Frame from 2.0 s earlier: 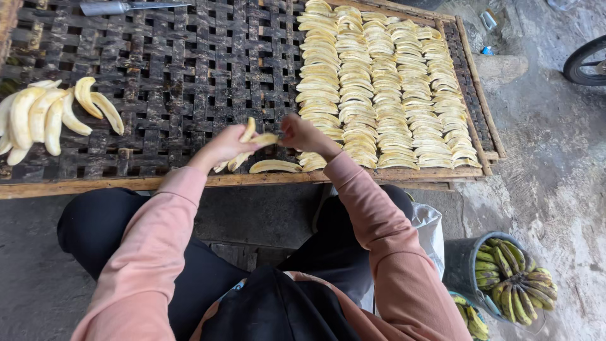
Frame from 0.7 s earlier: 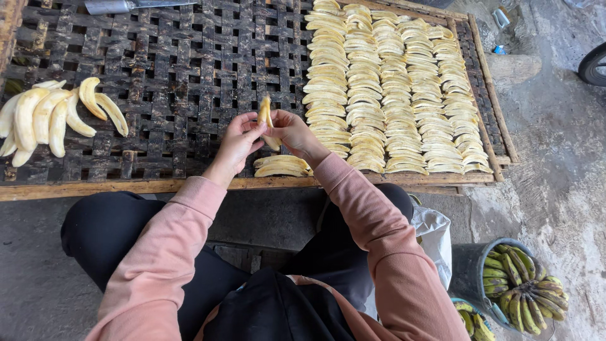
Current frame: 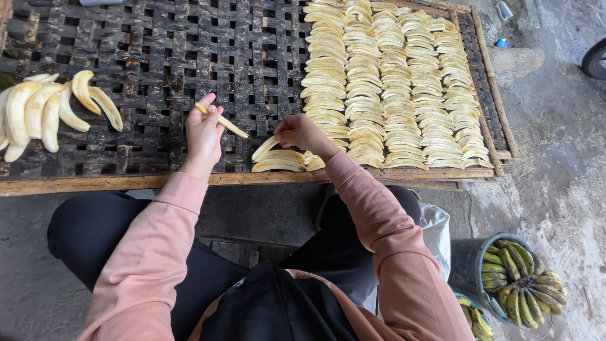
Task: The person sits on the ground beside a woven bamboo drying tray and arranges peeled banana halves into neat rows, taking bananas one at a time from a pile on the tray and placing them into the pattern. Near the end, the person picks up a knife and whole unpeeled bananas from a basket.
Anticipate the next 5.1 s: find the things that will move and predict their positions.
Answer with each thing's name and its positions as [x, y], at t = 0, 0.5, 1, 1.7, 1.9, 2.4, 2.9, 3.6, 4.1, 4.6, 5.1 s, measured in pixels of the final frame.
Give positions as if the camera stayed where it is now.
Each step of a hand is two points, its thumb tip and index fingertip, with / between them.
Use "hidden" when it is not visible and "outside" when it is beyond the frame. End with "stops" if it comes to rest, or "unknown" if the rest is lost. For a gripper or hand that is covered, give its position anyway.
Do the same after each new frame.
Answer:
thin banana slice: [223, 120] [247, 124] [269, 139] [281, 141] [284, 142] hidden hidden hidden hidden hidden hidden
curved peeled banana piece: [81, 91] [81, 91] [81, 91] [90, 79] [93, 83] [138, 43] [275, 118] [274, 127] stops
flat banana slice: [108, 107] [108, 107] [108, 107] [108, 107] [108, 107] [174, 111] [279, 136] [279, 136] hidden hidden hidden
handful of sliced peeled bananas: [25, 111] [25, 111] [25, 111] [25, 111] [25, 111] [25, 111] [25, 111] [25, 111] [25, 111] [42, 103] [44, 96]
left hand: [214, 106]/[214, 93] [240, 117]/[241, 105] [257, 152]/[253, 145] [118, 88]/[71, 75] [110, 86]/[90, 87] [152, 63]/[151, 54] [265, 118]/[270, 115] [260, 132]/[255, 124] [117, 82]/[67, 50] [89, 114]/[11, 99] [77, 101]/[31, 90]
right hand: [277, 136]/[276, 134] [280, 139]/[285, 139] [280, 134]/[278, 133] [241, 129]/[239, 116] [134, 112]/[147, 93] [180, 114]/[175, 107] [292, 130]/[291, 127] [283, 124]/[282, 120] [298, 116]/[296, 109] [298, 122]/[297, 116] [297, 124]/[295, 120]

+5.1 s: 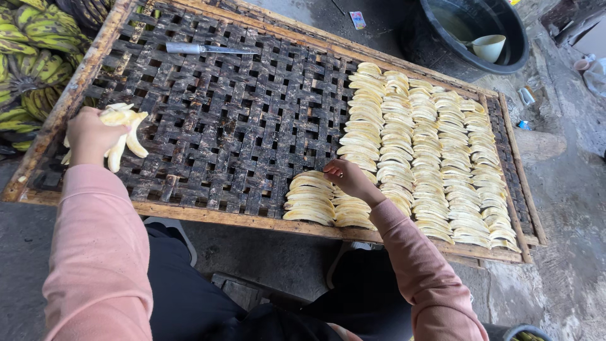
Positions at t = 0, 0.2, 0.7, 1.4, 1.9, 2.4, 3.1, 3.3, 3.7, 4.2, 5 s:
handful of sliced peeled bananas: [114, 119] [90, 121] [105, 137] [108, 138] [274, 161] [266, 158] [243, 160] stops
broken brownish banana piece: hidden hidden hidden hidden hidden [293, 160] [293, 160] [297, 155] [287, 161] [306, 165] [306, 149]
left hand: [136, 126]/[101, 111] [93, 96]/[94, 99] [117, 117]/[114, 122] [129, 127]/[126, 112] [286, 163]/[290, 153] [269, 163]/[270, 150] [283, 157]/[282, 138] [296, 161]/[296, 149] [289, 159]/[288, 154] [303, 167]/[305, 164] [306, 149]/[305, 138]
right hand: [326, 175]/[325, 170] [327, 175]/[326, 169] [253, 151]/[254, 144] [115, 124]/[114, 115] [301, 157]/[297, 148] [320, 176]/[321, 165] [313, 156]/[315, 156] [314, 155]/[316, 154] [317, 154]/[317, 152] [316, 166]/[316, 160] [323, 156]/[319, 154]

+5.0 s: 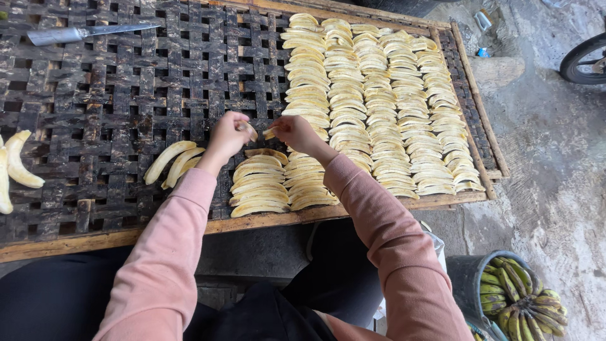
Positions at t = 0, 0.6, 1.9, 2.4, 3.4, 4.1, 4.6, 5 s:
handful of sliced peeled bananas: [175, 162] [175, 162] [175, 162] [183, 159] [182, 146] [146, 138] [160, 143] [190, 141]
broken brownish banana piece: [249, 130] [248, 118] [259, 145] [259, 145] hidden hidden hidden hidden
left hand: [253, 128]/[249, 116] [257, 115]/[249, 107] [225, 130]/[219, 122] [197, 167]/[182, 152] [190, 145]/[182, 135] [162, 122]/[163, 116] [177, 129]/[178, 123] [197, 135]/[204, 124]
right hand: [274, 132]/[271, 130] [259, 123]/[253, 109] [267, 135]/[265, 130] [198, 172]/[201, 163] [218, 159]/[213, 132] [209, 163]/[201, 155] [271, 122]/[272, 116] [266, 124]/[267, 117]

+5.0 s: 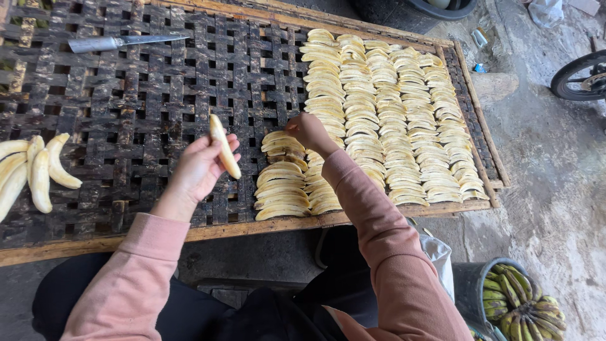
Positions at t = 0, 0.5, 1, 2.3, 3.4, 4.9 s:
handful of sliced peeled bananas: [223, 147] [204, 136] [209, 145] hidden hidden hidden
pair of sliced peeled bananas: [47, 170] [47, 170] [47, 170] [61, 149] [217, 139] [173, 125]
short banana slice: hidden hidden hidden hidden [226, 116] [280, 109]
left hand: [221, 141]/[227, 130] [206, 131]/[201, 126] [197, 130]/[205, 129] [80, 156]/[32, 146] [222, 128]/[232, 126] [187, 118]/[179, 115]
right hand: [280, 132]/[281, 125] [251, 123]/[251, 120] [287, 122]/[285, 120] [275, 112]/[274, 103] [225, 127]/[217, 119] [283, 117]/[285, 111]

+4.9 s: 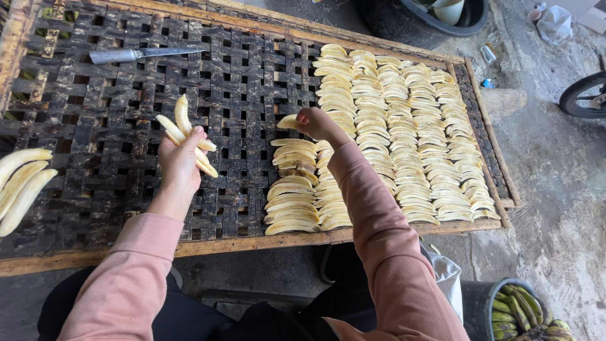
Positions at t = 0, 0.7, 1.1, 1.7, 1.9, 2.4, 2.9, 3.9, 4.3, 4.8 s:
pair of sliced peeled bananas: [187, 137] [183, 136] [209, 143] [226, 154] [225, 154] [223, 159] [234, 158] [212, 159] [214, 159] [224, 133]
thin banana slice: hidden hidden hidden [243, 133] [241, 130] [286, 115] [289, 121] [294, 121] hidden hidden
left hand: [200, 129]/[192, 125] [196, 128]/[187, 124] [216, 135]/[217, 132] [226, 137]/[231, 136] [227, 137]/[231, 137] [222, 148]/[228, 143] [237, 154]/[238, 139] [210, 140]/[214, 138] [200, 139]/[213, 137] [215, 136]/[210, 122]
right hand: [293, 128]/[294, 123] [293, 115]/[294, 109] [283, 114]/[282, 106] [250, 132]/[236, 115] [243, 132]/[231, 132] [278, 112]/[277, 107] [285, 115]/[284, 111] [296, 107]/[292, 104] [273, 103]/[270, 98] [239, 137]/[227, 133]

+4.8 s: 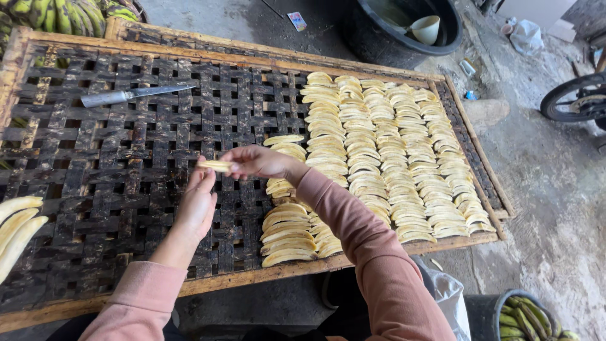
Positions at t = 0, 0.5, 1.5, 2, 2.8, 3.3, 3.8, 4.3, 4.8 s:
pair of sliced peeled bananas: [217, 166] [286, 130] [287, 72] stops
straight banana slice: [284, 139] [284, 139] [284, 139] [284, 139] [278, 112] [287, 78] stops
sliced peeled banana: [16, 205] [16, 205] [16, 205] [16, 205] [28, 193] [23, 198] [118, 150] [164, 160] [180, 170]
thin banana slice: hidden hidden hidden hidden hidden hidden hidden [207, 161] [286, 141]
left hand: [208, 169]/[203, 155] [58, 207]/[25, 205] [48, 242]/[14, 239] unknown
right hand: [232, 167]/[220, 164] [287, 129]/[283, 124] [293, 69]/[300, 69] [288, 139]/[287, 132] [289, 118]/[286, 117] [288, 73]/[297, 74] [256, 109]/[249, 95] [224, 148]/[222, 142] [285, 133]/[286, 129]

